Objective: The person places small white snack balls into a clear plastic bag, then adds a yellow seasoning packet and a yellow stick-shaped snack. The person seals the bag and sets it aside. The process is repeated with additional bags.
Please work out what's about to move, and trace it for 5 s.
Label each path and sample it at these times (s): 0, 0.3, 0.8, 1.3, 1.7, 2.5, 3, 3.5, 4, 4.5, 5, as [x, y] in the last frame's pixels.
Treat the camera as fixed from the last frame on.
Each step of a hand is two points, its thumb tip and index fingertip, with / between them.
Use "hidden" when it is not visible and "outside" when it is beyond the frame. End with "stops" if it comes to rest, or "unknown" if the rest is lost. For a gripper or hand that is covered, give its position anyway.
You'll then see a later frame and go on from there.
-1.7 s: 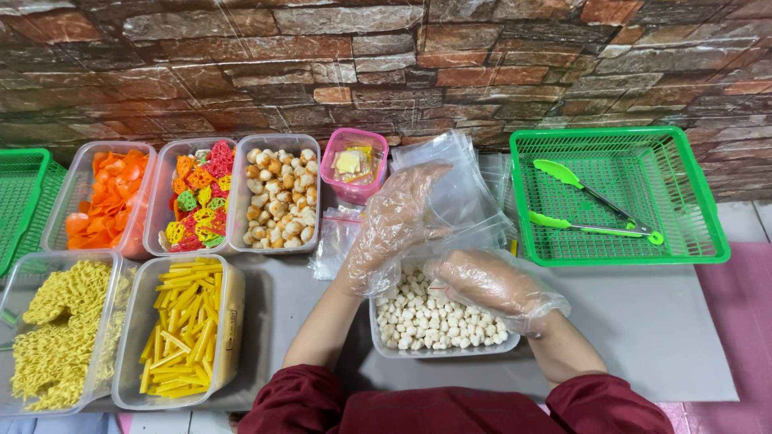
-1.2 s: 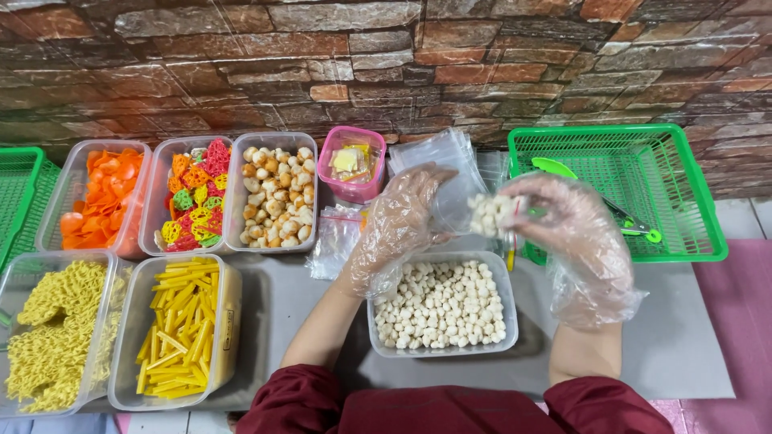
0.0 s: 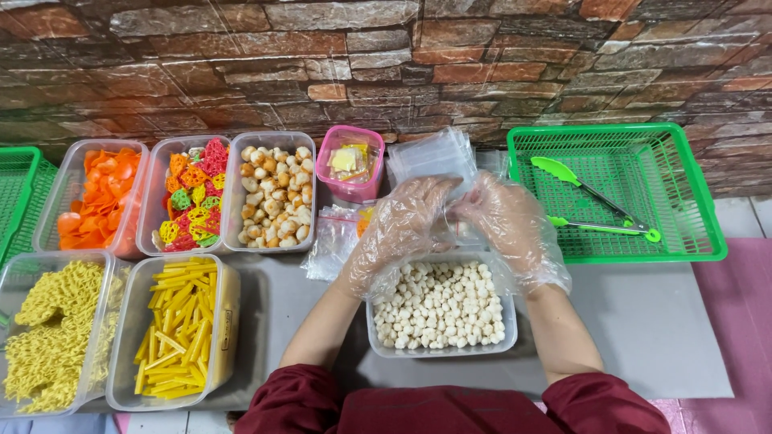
small clear bag of white snack balls: [460, 222] [453, 218] [447, 216] [441, 213] [437, 211] [436, 220] [433, 219] [425, 218] stops
clear zip bag of mixed snacks: [442, 221] [441, 221] [441, 222] [423, 228] [419, 223] [421, 228] [419, 228] [414, 227] stops
left hand: [451, 254]/[463, 180] [455, 247]/[456, 176] [459, 256]/[461, 183] [435, 228]/[437, 175] [418, 196]/[427, 180] [428, 191]/[422, 191] [428, 193]/[422, 196] [419, 186]/[416, 189] [418, 187]/[414, 190] stops
right hand: [444, 215]/[473, 210] [476, 203]/[480, 182] [458, 230]/[450, 210] [455, 221]/[436, 203] [452, 208]/[445, 184] [447, 215]/[440, 204] [433, 226]/[441, 218] [444, 227]/[447, 204] [443, 231]/[444, 187] [468, 180]/[453, 188] [433, 231]/[422, 197]

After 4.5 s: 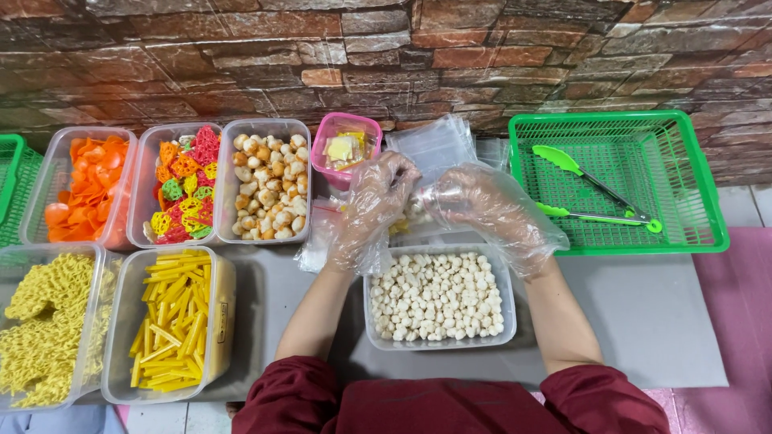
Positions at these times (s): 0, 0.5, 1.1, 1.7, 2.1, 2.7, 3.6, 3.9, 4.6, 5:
small clear bag of white snack balls: [422, 206] [421, 206] [421, 203] [432, 204] [438, 199] [492, 160] [435, 193] [448, 204] stops
clear zip bag of mixed snacks: [411, 217] [409, 217] [411, 217] [420, 219] [418, 215] [427, 210] [429, 219] stops
left hand: [418, 172]/[414, 179] [419, 176]/[415, 182] [421, 173]/[417, 182] [422, 175]/[418, 178] [420, 173]/[414, 176] [418, 182]/[422, 169] [444, 185]/[443, 161] [446, 190]/[444, 185] [444, 189]/[446, 182] [445, 181]/[446, 166]
right hand: [471, 166]/[456, 174] [434, 219]/[424, 184] [429, 221]/[424, 192] [444, 213]/[444, 198] [457, 204]/[451, 182] [512, 166]/[519, 138] [446, 200]/[447, 178] [455, 181]/[454, 178] [457, 198]/[456, 187] [459, 202]/[458, 196]

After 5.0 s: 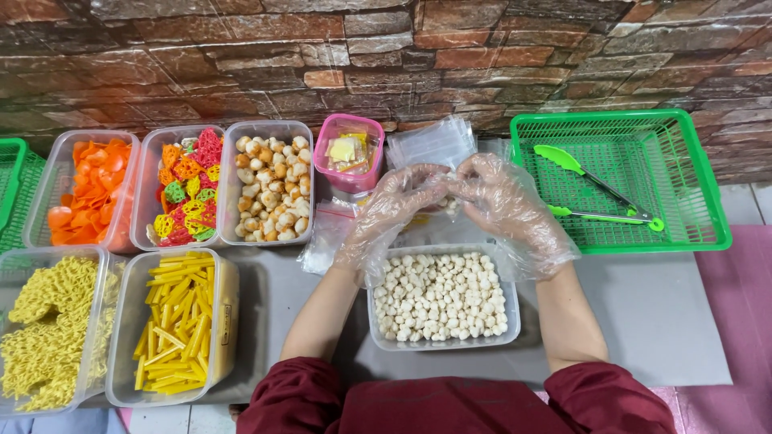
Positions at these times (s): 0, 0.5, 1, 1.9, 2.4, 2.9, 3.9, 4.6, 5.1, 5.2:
small clear bag of white snack balls: [450, 201] [440, 178] [450, 165] [435, 175] [481, 153] [489, 170] [486, 192] [491, 174] [486, 209] [486, 212]
clear zip bag of mixed snacks: [428, 221] [428, 221] [428, 221] [428, 221] [428, 221] [432, 202] [430, 214] [426, 210] [427, 218] [428, 219]
left hand: [445, 179]/[446, 164] [435, 182]/[430, 143] [427, 162]/[440, 180] [447, 197]/[430, 158] [438, 194]/[435, 165] [412, 182]/[412, 169] [421, 182]/[416, 179] [416, 179]/[412, 180] [422, 186]/[419, 186] [427, 186]/[424, 187]
right hand: [459, 200]/[458, 194] [447, 202]/[446, 160] [466, 180]/[466, 162] [437, 195]/[442, 161] [474, 175]/[488, 146] [491, 174]/[506, 152] [483, 208]/[481, 177] [488, 185]/[490, 157] [484, 215]/[474, 195] [485, 215]/[473, 197]

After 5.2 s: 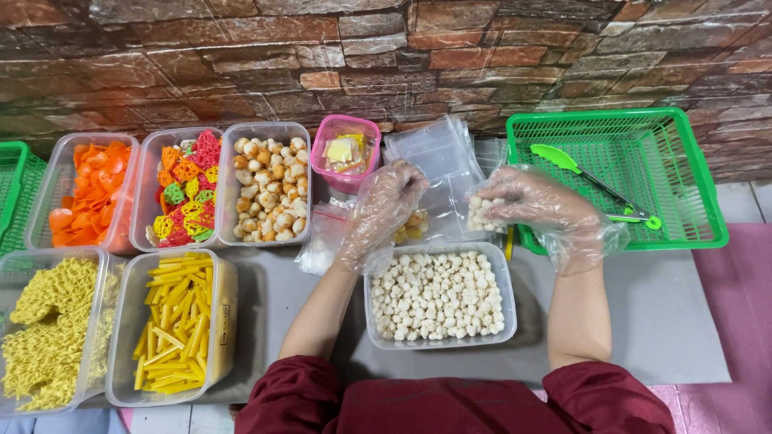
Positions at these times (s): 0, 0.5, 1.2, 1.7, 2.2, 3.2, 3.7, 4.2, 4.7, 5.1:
small clear bag of white snack balls: [486, 212] [442, 207] [439, 215] [435, 210] [434, 213] [438, 216] [440, 196] stops
clear zip bag of mixed snacks: [428, 219] [422, 217] [422, 218] [419, 216] [419, 217] [425, 217] [402, 207] stops
left hand: [427, 187]/[424, 188] [420, 184]/[418, 182] [422, 182]/[418, 184] [420, 179]/[417, 184] [419, 178]/[413, 185] [427, 184]/[423, 182] [396, 172]/[410, 162] [336, 156]/[342, 148] [320, 158]/[325, 149] [312, 162]/[319, 155]
right hand: [486, 216]/[473, 197] [463, 206]/[460, 177] [451, 204]/[451, 188] [453, 220]/[450, 192] [447, 217]/[449, 211] [465, 208]/[461, 210] [490, 182]/[484, 177] [467, 186]/[458, 184] [401, 165]/[389, 162] [338, 157]/[351, 148]

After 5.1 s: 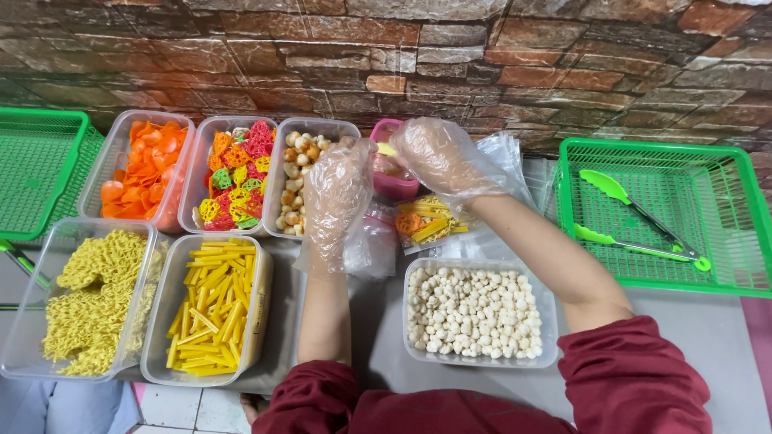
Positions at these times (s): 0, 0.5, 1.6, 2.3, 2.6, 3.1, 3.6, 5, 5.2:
yellow seasoning packet: [386, 151] [390, 148] [477, 164] [485, 190] [488, 200] [494, 217] [479, 207] [485, 209] [486, 209]
left hand: [365, 163]/[372, 157] [368, 162]/[374, 158] [473, 197]/[469, 192] [504, 235]/[505, 203] [480, 220]/[478, 213] [489, 217]/[484, 214] [468, 201]/[476, 202] [485, 217]/[492, 198] [485, 214]/[484, 203]
right hand: [391, 161]/[403, 153] [397, 161]/[414, 158] [495, 169]/[489, 168] [491, 229]/[493, 220] [483, 237]/[482, 210] [487, 206]/[492, 193] [492, 228]/[486, 218] [496, 196]/[493, 183] [497, 198]/[491, 192]

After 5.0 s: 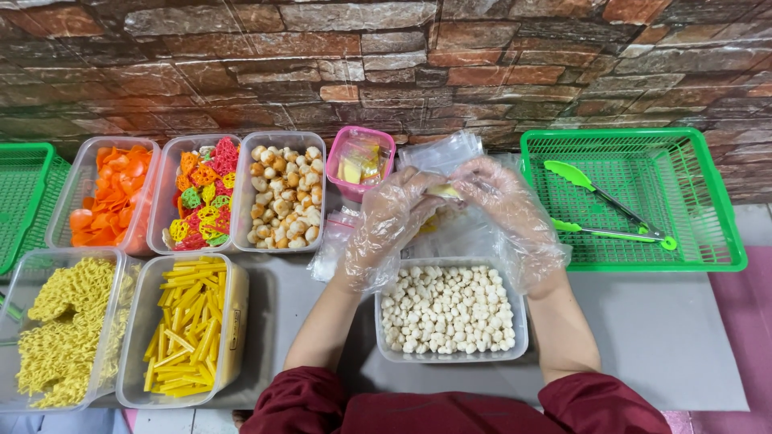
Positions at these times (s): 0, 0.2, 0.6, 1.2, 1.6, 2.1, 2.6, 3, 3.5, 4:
yellow seasoning packet: [444, 190] [444, 191] [443, 180] [438, 176] [440, 182] [445, 185] [449, 180] [446, 182] [439, 178] [438, 183]
left hand: [444, 199]/[449, 179] [443, 195]/[441, 184] [442, 193]/[432, 170] [433, 188]/[425, 155] [435, 181]/[432, 169] [443, 193]/[440, 181] [447, 191]/[446, 188] [445, 194]/[443, 196] stops
right hand: [455, 178]/[452, 166] [454, 179]/[450, 174] [454, 193]/[457, 178] [451, 182]/[451, 173] [453, 183]/[454, 171] [461, 175]/[459, 166] [458, 183]/[462, 169] [449, 188]/[452, 174] [454, 189]/[456, 159] [445, 197]/[448, 186]

